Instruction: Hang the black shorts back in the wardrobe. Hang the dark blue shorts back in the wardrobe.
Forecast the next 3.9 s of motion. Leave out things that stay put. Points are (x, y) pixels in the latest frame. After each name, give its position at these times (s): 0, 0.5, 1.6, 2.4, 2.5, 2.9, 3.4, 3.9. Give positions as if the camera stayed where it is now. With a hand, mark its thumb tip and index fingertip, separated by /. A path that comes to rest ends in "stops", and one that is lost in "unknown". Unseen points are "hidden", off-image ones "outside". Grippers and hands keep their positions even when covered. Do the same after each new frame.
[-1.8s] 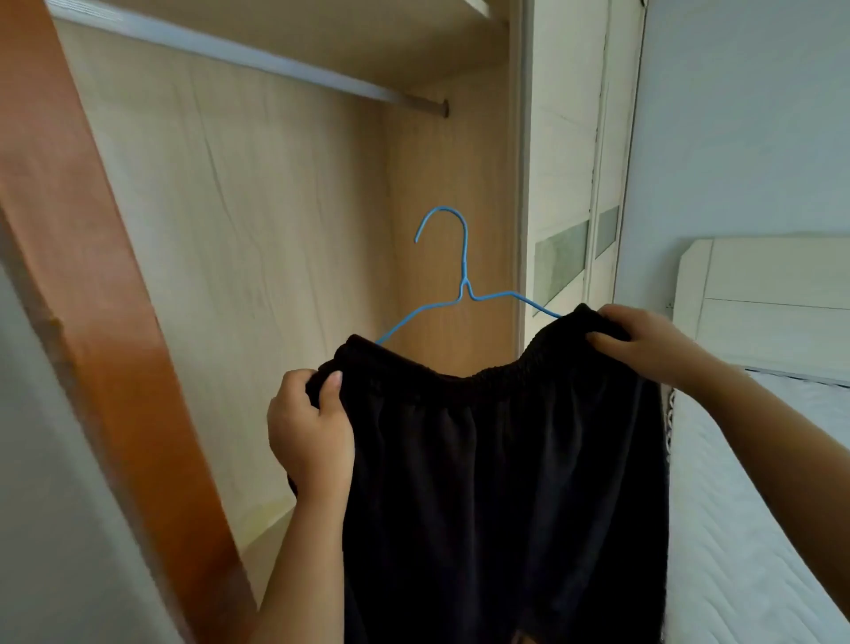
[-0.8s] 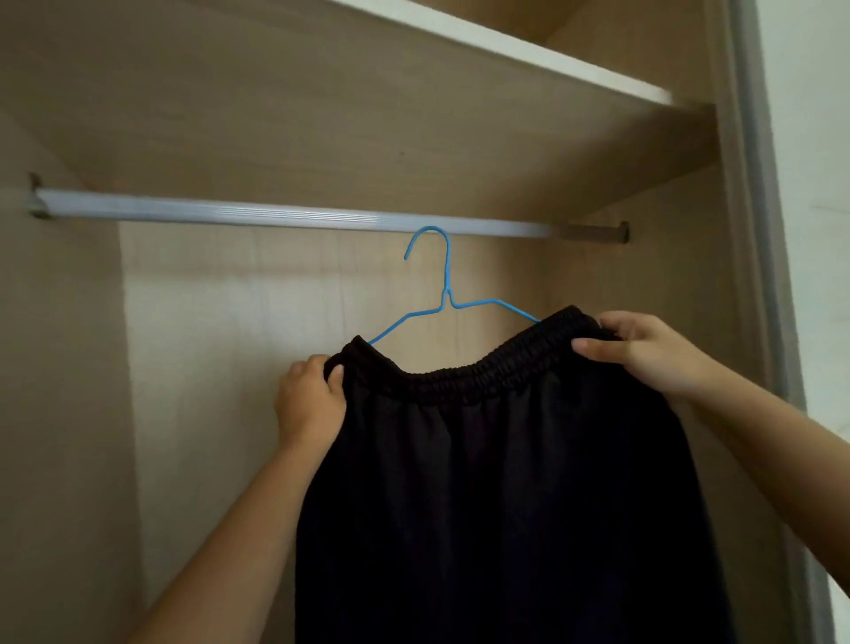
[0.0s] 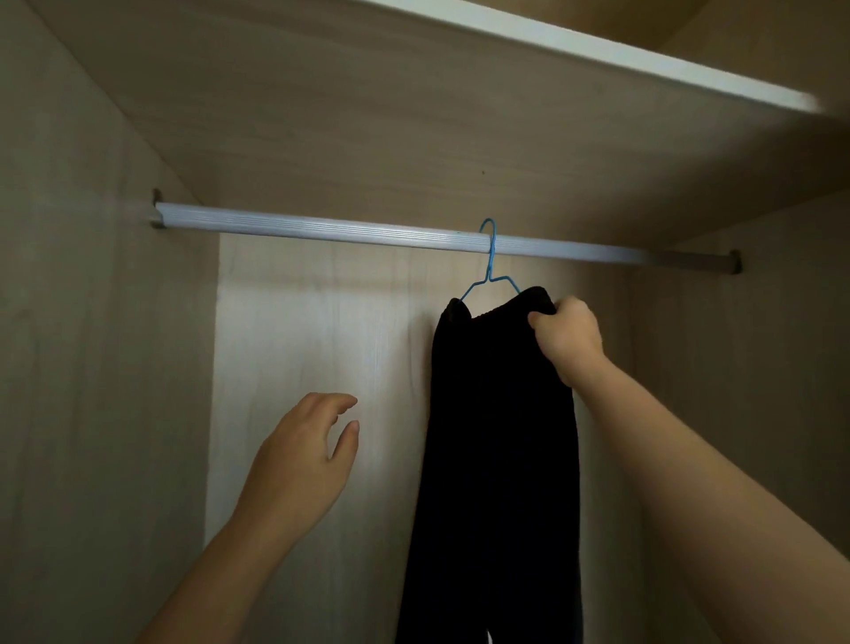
black trousers on a blue hanger: (498, 465) (510, 547) outside stops
left hand: (353, 414)/(357, 387) (386, 524)/(388, 497) outside unknown
right hand: (535, 314)/(541, 323) (552, 404)/(561, 400) outside unknown

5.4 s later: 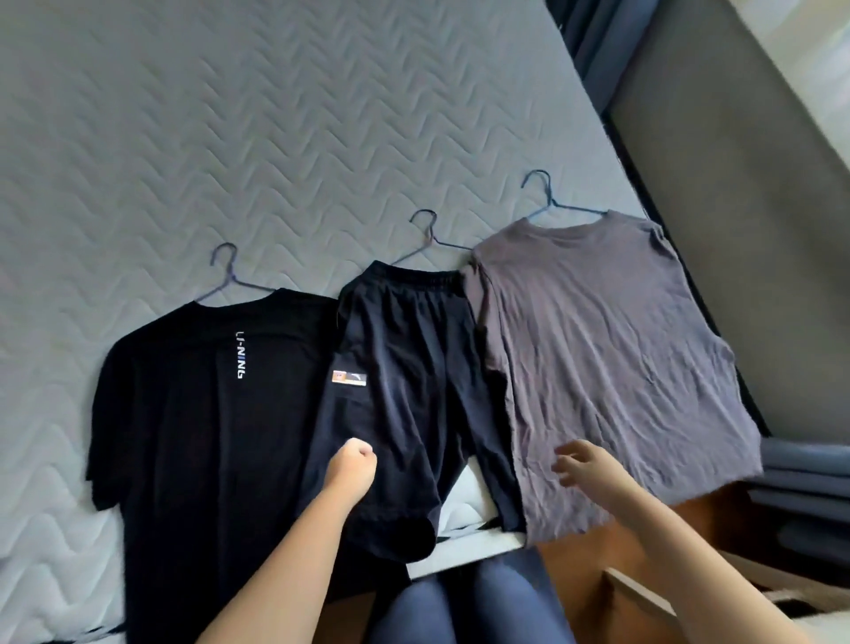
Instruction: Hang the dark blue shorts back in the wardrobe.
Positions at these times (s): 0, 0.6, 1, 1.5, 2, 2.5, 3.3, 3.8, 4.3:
dark blue shorts on a purple hanger: (409, 392) (409, 392) (417, 373) (415, 371) (419, 418) (357, 502) (161, 595) hidden hidden
left hand: (363, 454)/(374, 458) (357, 295)/(345, 286) (367, 275)/(355, 278) (377, 279)/(366, 302) (325, 341)/(321, 372) (82, 488)/(93, 512) unknown
right hand: (559, 462)/(552, 455) (481, 296)/(480, 295) (478, 299)/(485, 292) (484, 300)/(491, 289) (489, 300)/(490, 277) (435, 309)/(434, 266) outside unknown

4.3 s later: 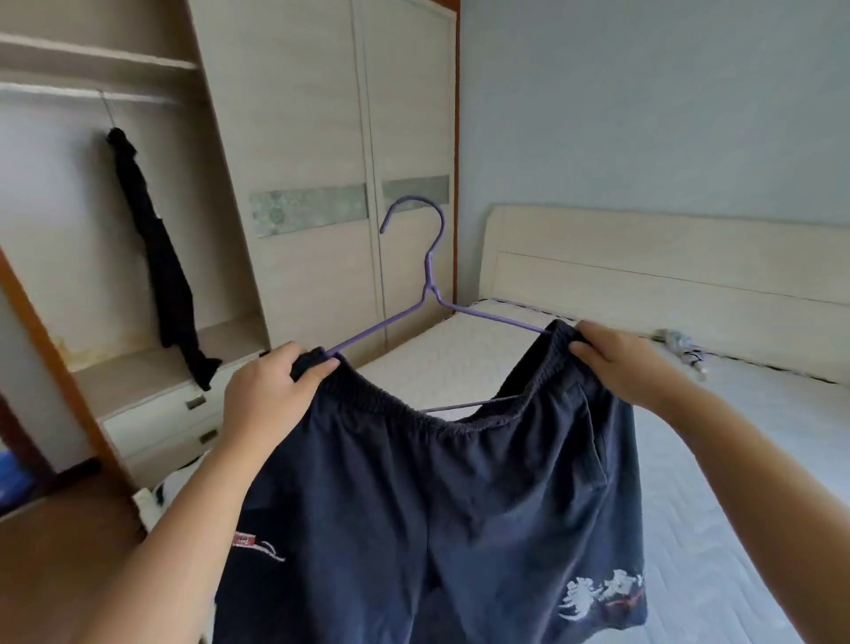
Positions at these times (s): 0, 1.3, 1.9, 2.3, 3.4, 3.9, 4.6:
dark blue shorts on a purple hanger: (438, 511) outside outside outside (181, 299) (213, 290) (209, 238)
left hand: (332, 348)/(304, 367) outside outside outside (187, 276)/(190, 279) (216, 274)/(219, 276) (190, 220)/(193, 222)
right hand: (570, 341)/(582, 350) (9, 493)/(14, 499) (45, 415)/(44, 415) (96, 353)/(99, 356) (245, 300)/(248, 304) (266, 284)/(267, 287) (255, 219)/(257, 220)

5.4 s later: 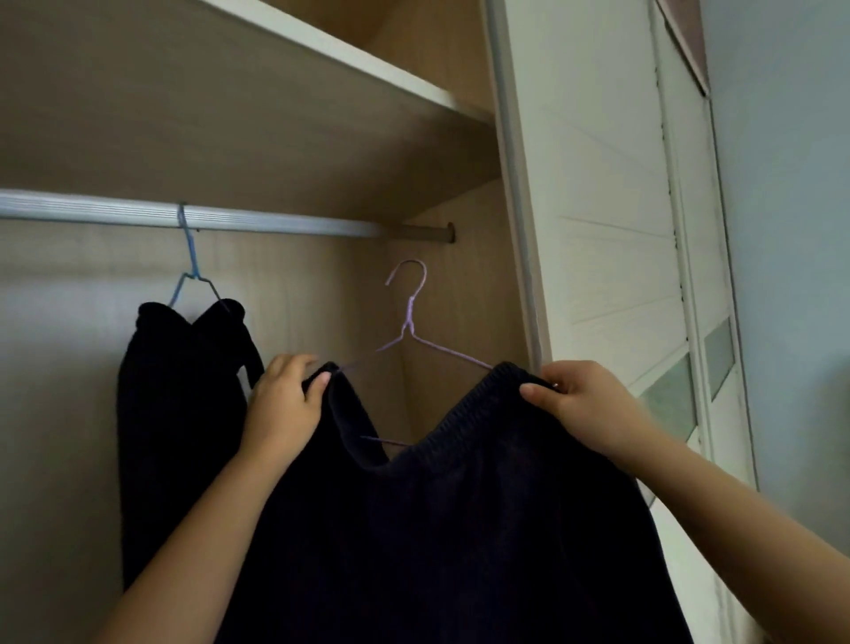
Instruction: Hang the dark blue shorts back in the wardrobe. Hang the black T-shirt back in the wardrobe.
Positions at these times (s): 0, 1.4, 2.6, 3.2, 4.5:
dark blue shorts on a purple hanger: (445, 531) (326, 445) (338, 520) (338, 520) hidden
left hand: (320, 372)/(311, 361) (207, 375)/(202, 327) outside/(221, 607) unknown
right hand: (517, 382)/(548, 409) (325, 309)/(336, 325) outside outside unknown

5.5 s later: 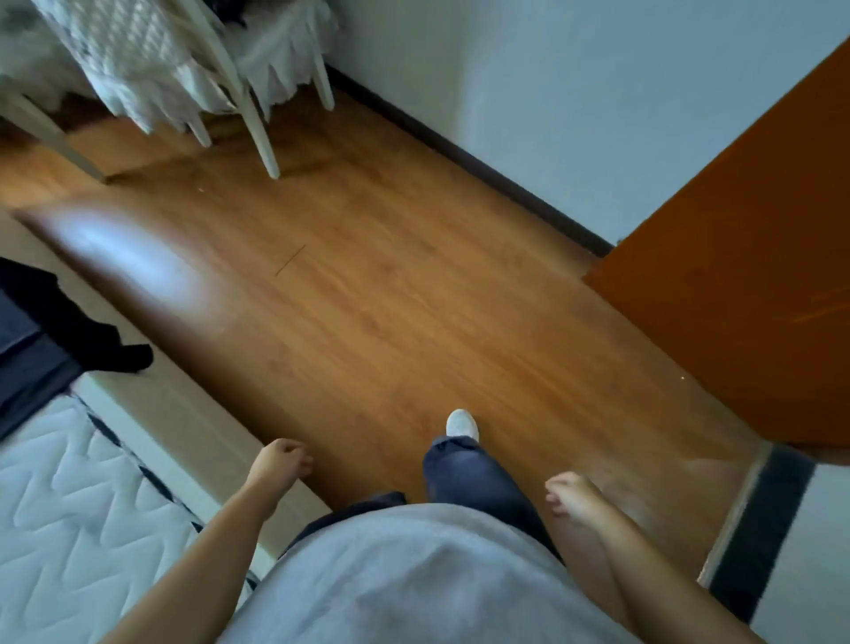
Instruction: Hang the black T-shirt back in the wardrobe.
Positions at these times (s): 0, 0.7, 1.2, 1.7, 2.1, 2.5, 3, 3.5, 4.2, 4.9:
black T-shirt on a purple hanger: (40, 339) (40, 339) (40, 339) (40, 339) (40, 339) (40, 339) (4, 436) outside outside hidden
left hand: (300, 447)/(310, 448) (195, 456)/(210, 457) outside outside outside outside outside outside outside unknown
right hand: (550, 480)/(546, 485) (356, 251)/(360, 259) (146, 175)/(154, 184) outside outside outside outside outside outside unknown

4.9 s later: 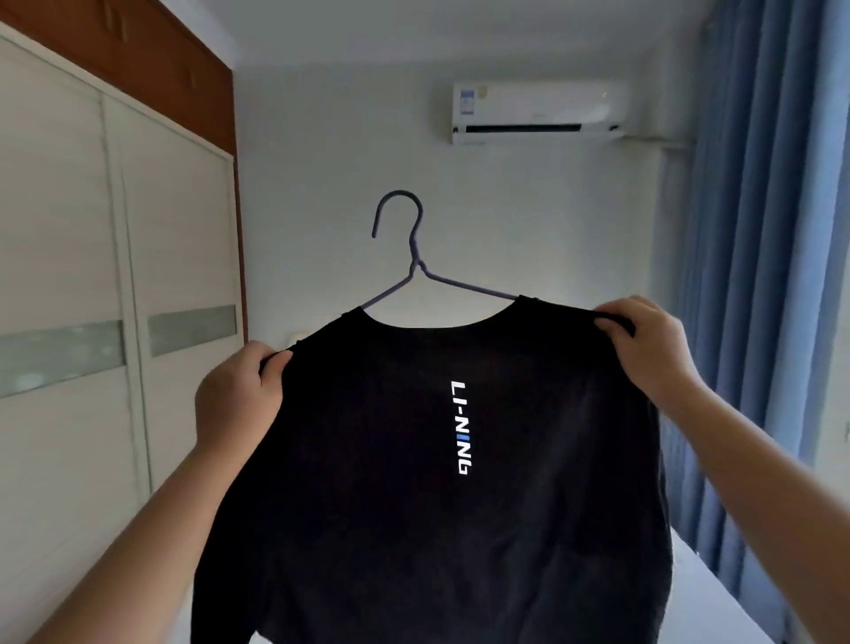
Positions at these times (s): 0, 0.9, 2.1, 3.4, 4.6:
black T-shirt on a purple hanger: (452, 491) (417, 488) outside hidden outside
left hand: (280, 346)/(273, 360) (226, 366)/(226, 388) unknown
right hand: (600, 318)/(593, 313) (545, 329)/(547, 340) outside outside outside

